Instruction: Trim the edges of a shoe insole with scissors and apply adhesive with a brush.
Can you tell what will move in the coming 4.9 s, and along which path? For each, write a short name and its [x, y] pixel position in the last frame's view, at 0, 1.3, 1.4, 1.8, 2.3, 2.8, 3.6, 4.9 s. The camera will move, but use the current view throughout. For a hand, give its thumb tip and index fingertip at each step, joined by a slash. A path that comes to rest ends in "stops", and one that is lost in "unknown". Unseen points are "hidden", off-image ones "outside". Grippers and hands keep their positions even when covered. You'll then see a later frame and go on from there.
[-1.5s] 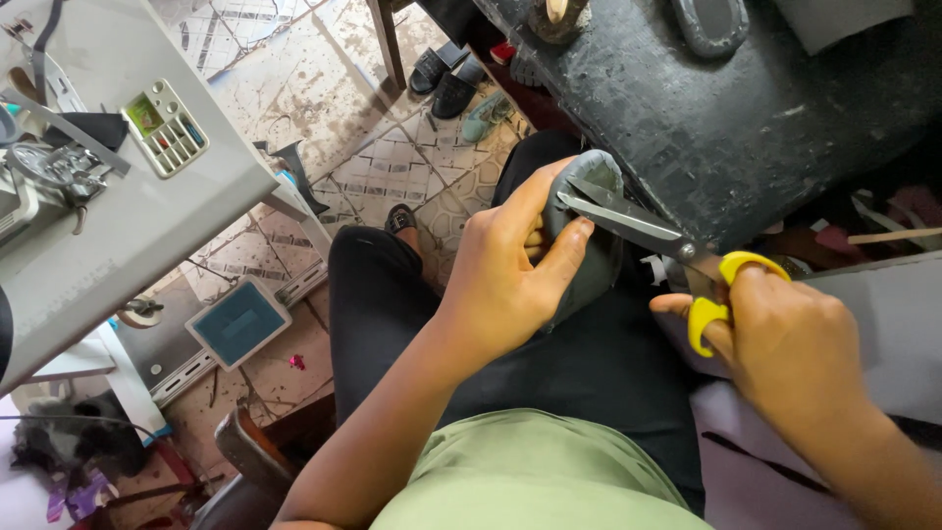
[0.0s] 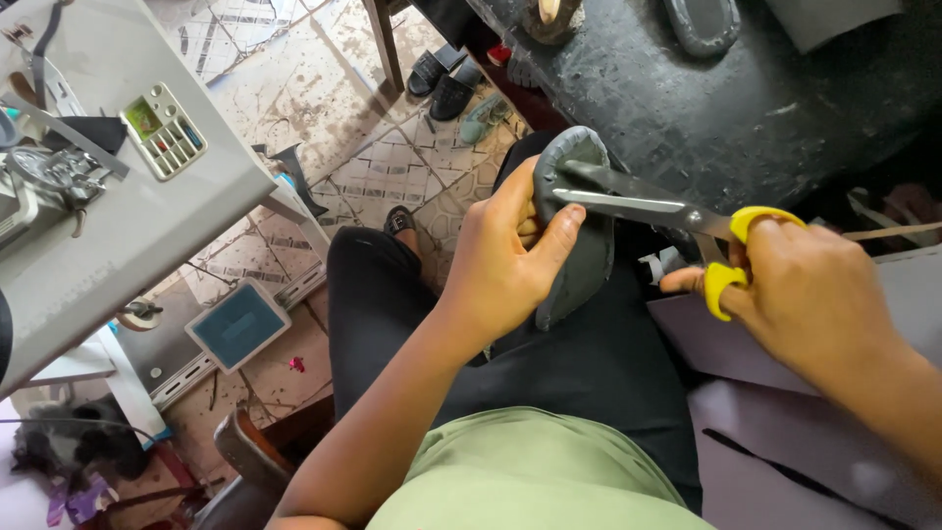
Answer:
yellow-handled scissors: [695, 218] [691, 182] [688, 186] [704, 186] [704, 181] [706, 164] [725, 159] [721, 155]
left hand: [580, 211]/[578, 167] [591, 218]/[589, 183] [588, 217]/[589, 198] [581, 209]/[583, 185] [585, 218]/[591, 192] [585, 221]/[589, 194] [588, 221]/[595, 198] [590, 220]/[599, 188]
right hand: [710, 281]/[762, 264] [738, 214]/[783, 223] [741, 220]/[768, 204] [733, 244]/[765, 227] [747, 231]/[789, 220] [769, 209]/[818, 191] [787, 202]/[834, 177] [776, 206]/[831, 165]

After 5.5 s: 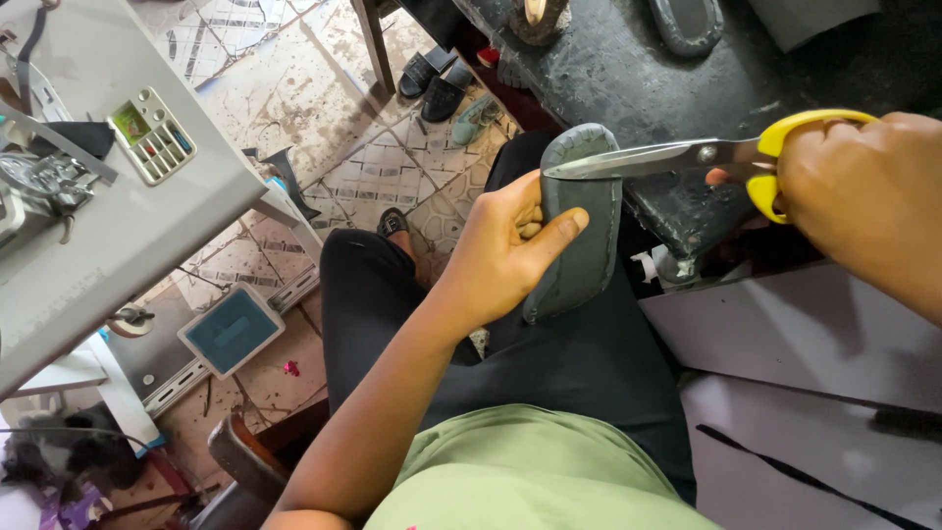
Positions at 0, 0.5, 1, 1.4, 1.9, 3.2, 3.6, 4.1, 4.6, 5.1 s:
dark grey shoe insole: [577, 241] [580, 240] [578, 243] [572, 237] [534, 212] [524, 291] [512, 301] stops
yellow-handled scissors: [706, 153] [713, 157] [714, 154] [703, 150] [743, 145] [715, 156] [674, 137] [662, 156] [659, 165] [660, 156]
left hand: [584, 221]/[591, 191] [585, 217]/[593, 190] [587, 224]/[594, 194] [578, 213]/[581, 180] [517, 181]/[526, 152] [433, 261]/[478, 277] [497, 264]/[500, 294] [493, 241]/[520, 264] [517, 255]/[520, 281] [509, 254]/[519, 280]
right hand: [778, 186]/[828, 175] [769, 187]/[811, 169] [789, 185]/[827, 162] [771, 193]/[814, 174] [681, 221]/[669, 243] [623, 206]/[617, 180] [579, 206]/[572, 185] [566, 219]/[565, 195] stops

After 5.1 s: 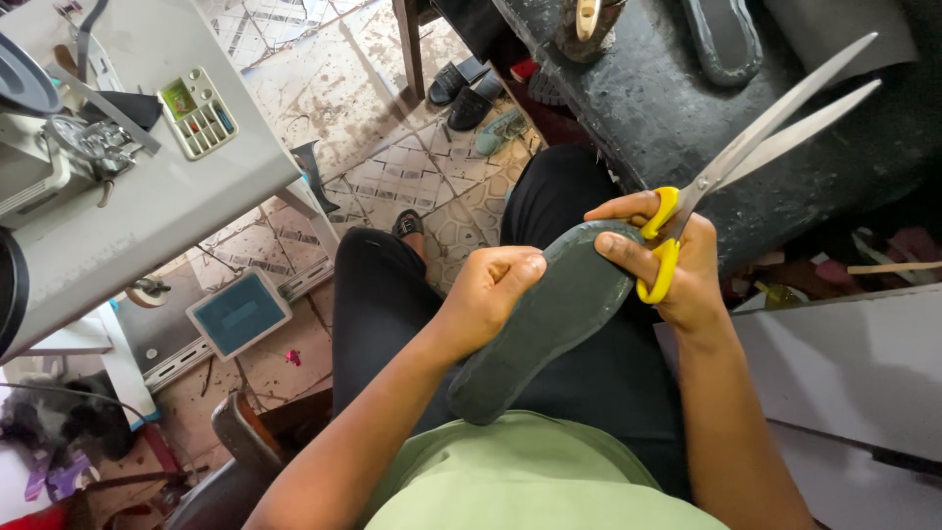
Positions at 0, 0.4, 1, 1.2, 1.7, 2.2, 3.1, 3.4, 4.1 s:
dark grey shoe insole: [545, 317] [539, 323] [529, 280] [532, 277] [570, 288] [611, 363] [595, 374] stops
yellow-handled scissors: [702, 184] [728, 173] [637, 283] [697, 247] [793, 130] [768, 144] stops
wooden-handled glue brush: [587, 15] [587, 15] [587, 15] [587, 15] [587, 15] [587, 15] outside outside outside
left hand: [541, 265]/[547, 291] [539, 285]/[554, 279] [515, 247]/[538, 224] [515, 246]/[535, 221] [560, 240]/[571, 234] [643, 330]/[653, 307] outside outside outside
right hand: [597, 239]/[598, 214] [645, 229]/[653, 214] [649, 346]/[666, 330] [702, 327]/[697, 303] [804, 191]/[836, 207] [590, 78]/outside outside outside outside

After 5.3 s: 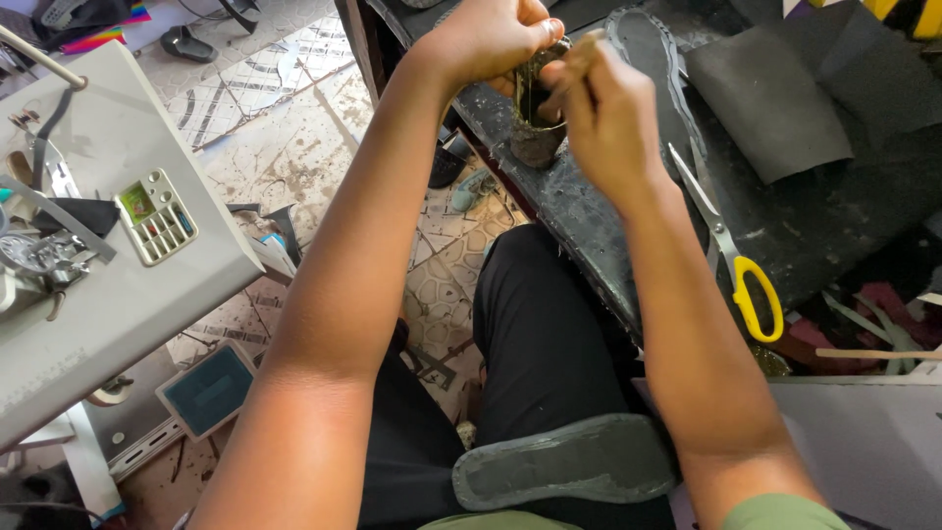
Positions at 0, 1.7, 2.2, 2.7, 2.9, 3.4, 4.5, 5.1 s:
dark grey shoe insole: [567, 462] [567, 462] [567, 462] [561, 473] [561, 478] [538, 473] [504, 466] [499, 469]
wooden-handled glue brush: [559, 85] hidden [931, 402] [805, 404] [780, 427] [699, 457] [590, 495] [582, 491]
round glue tin lid: [542, 62] [553, 110] [546, 139] [546, 139] [546, 139] hidden hidden hidden
left hand: [560, 27]/[553, 39] [567, 128]/[545, 99] [552, 400]/[538, 355] [604, 464]/[593, 434] [612, 456]/[605, 438] [565, 437]/[557, 433] [523, 413]/[527, 414] [509, 421]/[524, 419]

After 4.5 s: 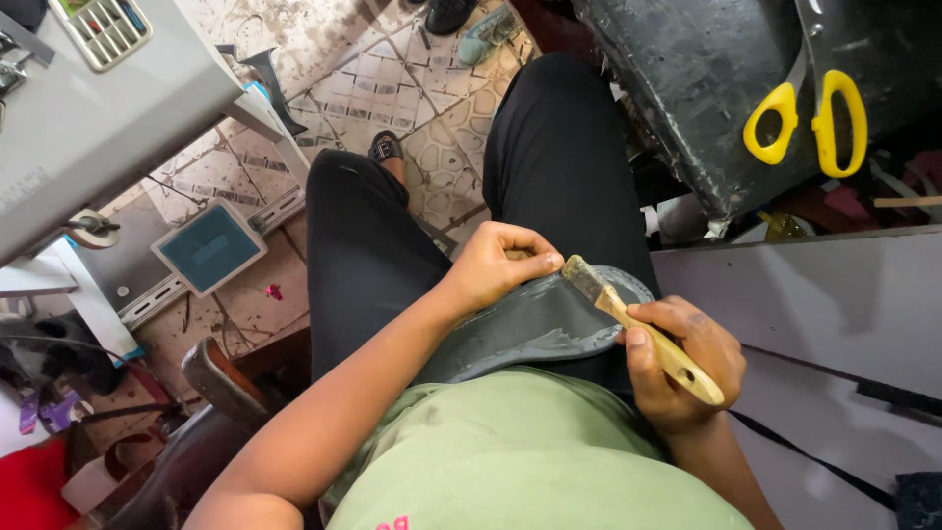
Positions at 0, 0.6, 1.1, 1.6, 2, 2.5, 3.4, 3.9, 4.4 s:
dark grey shoe insole: [530, 324] [525, 326] [524, 332] [525, 332] [523, 330] [517, 327] [518, 328] [517, 326] [507, 338]
wooden-handled glue brush: [636, 325] [628, 321] [683, 326] [630, 340] [608, 337] [651, 334] [635, 337] [601, 337] [617, 333]
left hand: [558, 261]/[561, 265] [541, 272]/[558, 270] [555, 285]/[558, 278] [550, 279]/[556, 277] [543, 279]/[553, 274] [538, 275]/[551, 272] [537, 276]/[550, 272] [536, 276]/[544, 272] [403, 220]/[407, 163]
right hand: [640, 320]/[642, 306] [624, 311]/[628, 301] [699, 328]/[702, 309] [629, 333]/[635, 321] [604, 331]/[609, 318] [650, 334]/[658, 317] [634, 338]/[640, 322] [594, 334]/[598, 320] [615, 339]/[611, 318]

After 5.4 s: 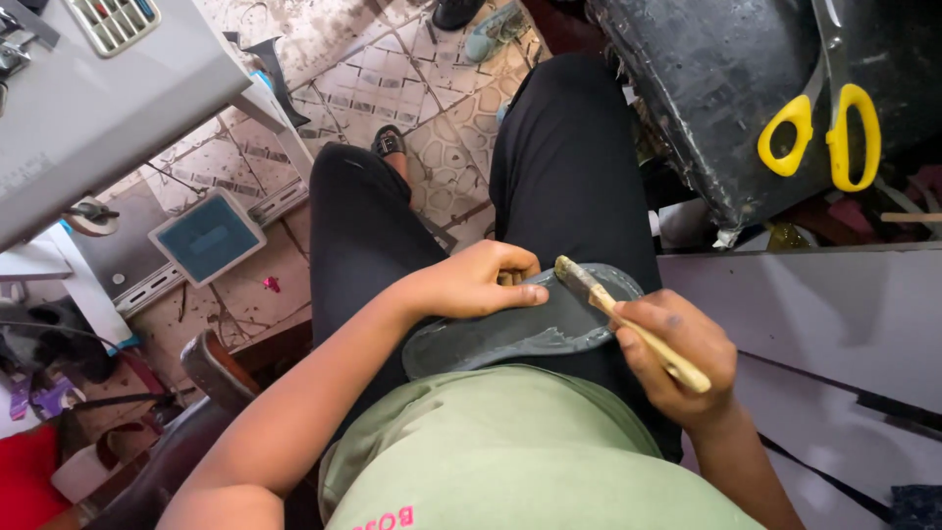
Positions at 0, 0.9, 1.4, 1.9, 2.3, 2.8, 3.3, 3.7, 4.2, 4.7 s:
dark grey shoe insole: [521, 324] [519, 325] [520, 323] [532, 341] [532, 341] [532, 341] [532, 341] [532, 341] [542, 325] [566, 269]
yellow-handled scissors: [833, 44] [833, 44] [833, 44] [833, 44] [833, 44] [833, 44] [833, 44] [833, 44] [931, 23] outside
wooden-handled glue brush: [629, 321] [623, 327] [727, 320] [724, 114] outside outside outside stops
left hand: [545, 301]/[530, 294] [545, 299]/[529, 298] [544, 301]/[532, 298] [542, 251]/[535, 255] outside outside [570, 48]/outside [432, 127]/[439, 126] [546, 292]/[542, 293] [559, 262]/[565, 253]
right hand: [620, 324]/[619, 304] [613, 328]/[615, 309] [722, 357]/[741, 331] unknown

